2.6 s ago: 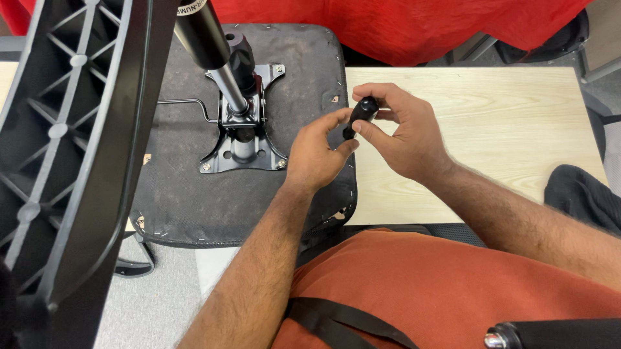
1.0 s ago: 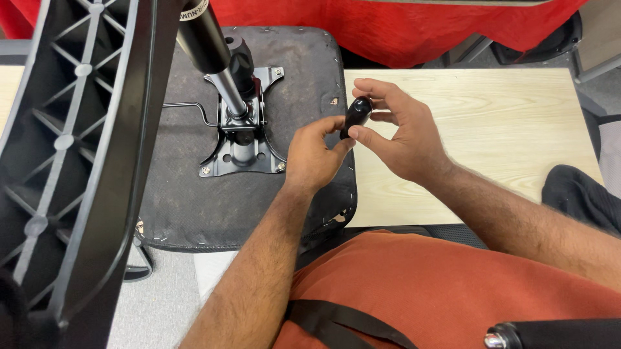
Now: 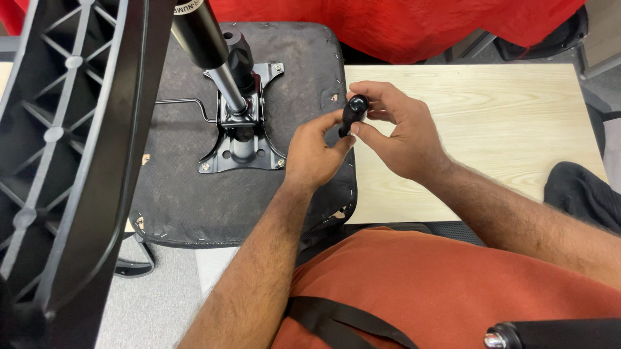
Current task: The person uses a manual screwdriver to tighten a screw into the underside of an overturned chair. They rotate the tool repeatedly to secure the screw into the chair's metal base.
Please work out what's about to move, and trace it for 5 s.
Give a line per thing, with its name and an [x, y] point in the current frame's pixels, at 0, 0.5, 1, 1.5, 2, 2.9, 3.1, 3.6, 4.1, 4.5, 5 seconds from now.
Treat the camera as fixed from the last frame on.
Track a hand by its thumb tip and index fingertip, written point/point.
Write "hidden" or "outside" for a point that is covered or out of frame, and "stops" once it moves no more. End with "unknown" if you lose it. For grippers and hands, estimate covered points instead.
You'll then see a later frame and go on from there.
right hand: [354, 125]/[352, 91] [353, 125]/[351, 93] [352, 127]/[356, 95] [351, 128]/[358, 90] [351, 127]/[359, 86] [356, 122]/[356, 89] [356, 121]/[354, 85] [355, 126]/[355, 89] [352, 128]/[361, 94] [351, 131]/[363, 80] [354, 125]/[357, 85]

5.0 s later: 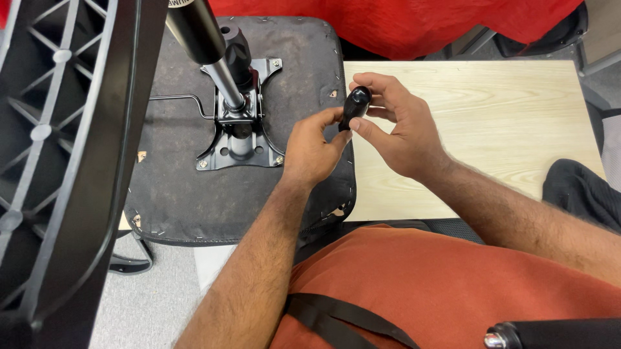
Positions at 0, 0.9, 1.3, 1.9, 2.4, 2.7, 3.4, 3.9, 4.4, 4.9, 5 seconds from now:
right hand: [354, 123]/[357, 82] [353, 120]/[352, 87] [354, 123]/[356, 88] [351, 123]/[354, 82] [352, 122]/[352, 76] [351, 121]/[358, 85] [353, 118]/[362, 84] [354, 126]/[362, 86] [355, 122]/[356, 88] [359, 113]/[357, 70] [358, 117]/[356, 70]

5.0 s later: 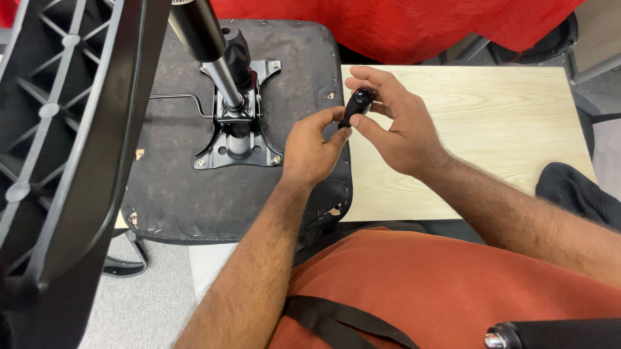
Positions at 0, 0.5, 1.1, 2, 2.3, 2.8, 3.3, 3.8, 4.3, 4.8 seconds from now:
right hand: [357, 118]/[355, 71] [355, 116]/[356, 90] [355, 117]/[355, 91] [357, 120]/[354, 90] [350, 124]/[358, 82] [355, 118]/[355, 89] [351, 120]/[358, 91] [354, 120]/[351, 84] [353, 124]/[356, 84] [354, 120]/[356, 88]

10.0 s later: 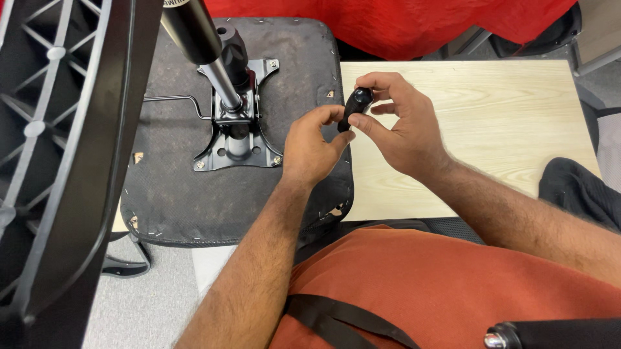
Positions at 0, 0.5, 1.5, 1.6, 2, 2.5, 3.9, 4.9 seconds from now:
left hand: [354, 136]/[347, 114] [348, 131]/[347, 110] [352, 131]/[347, 115] [354, 135]/[347, 118] [352, 133]/[350, 102] [352, 134]/[347, 117] [354, 134]/[352, 101] [352, 133]/[352, 112]
right hand: [352, 118]/[360, 85] [358, 116]/[358, 72] [350, 125]/[359, 80] [350, 123]/[359, 85] [358, 116]/[354, 88] [350, 120]/[362, 87] [361, 116]/[356, 89] [359, 117]/[353, 82]

